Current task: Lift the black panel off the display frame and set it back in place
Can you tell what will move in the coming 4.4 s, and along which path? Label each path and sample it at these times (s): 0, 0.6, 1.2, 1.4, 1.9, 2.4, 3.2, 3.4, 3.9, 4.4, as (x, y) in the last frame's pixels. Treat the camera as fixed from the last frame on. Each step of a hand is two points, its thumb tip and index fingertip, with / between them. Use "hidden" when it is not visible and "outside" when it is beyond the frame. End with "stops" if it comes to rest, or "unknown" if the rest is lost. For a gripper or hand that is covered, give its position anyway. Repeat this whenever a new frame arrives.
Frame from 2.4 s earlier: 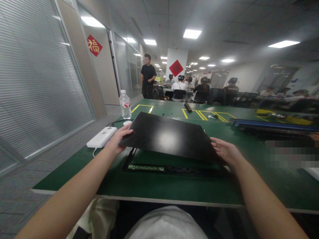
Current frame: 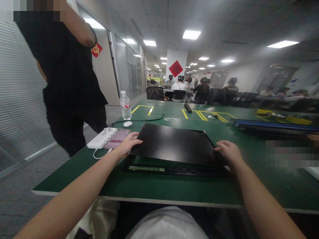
left hand: (144, 142)/(141, 135) (145, 143)/(142, 135) (145, 138)/(143, 133) (145, 140)/(142, 134) (144, 145)/(142, 142) (138, 143)/(142, 143) stops

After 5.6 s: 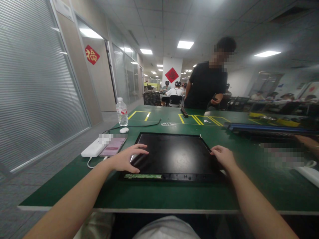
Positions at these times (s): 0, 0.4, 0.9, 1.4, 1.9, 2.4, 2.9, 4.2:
left hand: (138, 172)/(148, 155) (137, 170)/(148, 155) (140, 154)/(142, 146) (134, 151)/(140, 145) (134, 150)/(139, 141) (137, 148)/(138, 140) (140, 145)/(136, 139) (141, 145)/(142, 139)

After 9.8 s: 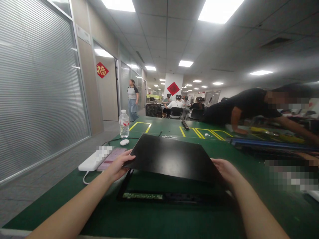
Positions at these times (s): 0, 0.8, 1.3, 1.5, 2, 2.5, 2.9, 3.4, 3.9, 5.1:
flat black display panel: (172, 157) (169, 158) (170, 160) (170, 161) (171, 164) stops
left hand: (137, 159)/(138, 150) (139, 158)/(137, 150) (140, 161)/(137, 151) (140, 162)/(137, 151) (143, 165)/(139, 154) (143, 165)/(140, 155) (143, 163)/(140, 156) (144, 165)/(141, 157) (144, 165)/(141, 157) (142, 157)/(141, 154)
right hand: (210, 161)/(206, 160) (214, 161)/(212, 157) (213, 161)/(212, 159) (213, 161)/(213, 160) (216, 162)/(215, 162) (216, 162)/(215, 162) (217, 164)/(215, 164) stops

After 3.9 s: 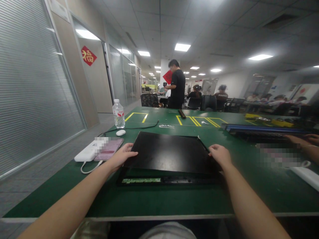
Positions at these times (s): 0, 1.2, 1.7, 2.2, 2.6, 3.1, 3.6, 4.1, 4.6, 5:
left hand: (141, 153)/(137, 146) (138, 146)/(138, 144) (140, 155)/(136, 153) (139, 158)/(136, 155) (138, 156)/(136, 155) (130, 155)/(135, 156) (130, 155)/(135, 155) (129, 155)/(135, 155) (138, 158)/(139, 150) (138, 170)/(145, 156)

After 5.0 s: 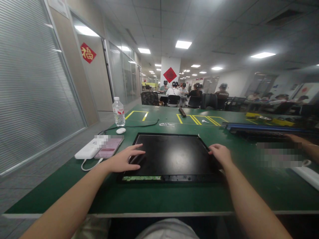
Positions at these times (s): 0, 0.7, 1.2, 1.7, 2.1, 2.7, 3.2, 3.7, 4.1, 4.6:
left hand: (138, 167)/(145, 154) (135, 175)/(146, 154) (135, 174)/(147, 156) (135, 173)/(147, 157) (133, 153)/(136, 149) (129, 154)/(136, 150) (130, 154)/(137, 149) (129, 154)/(136, 146) (129, 154)/(136, 145) (130, 153)/(138, 144)

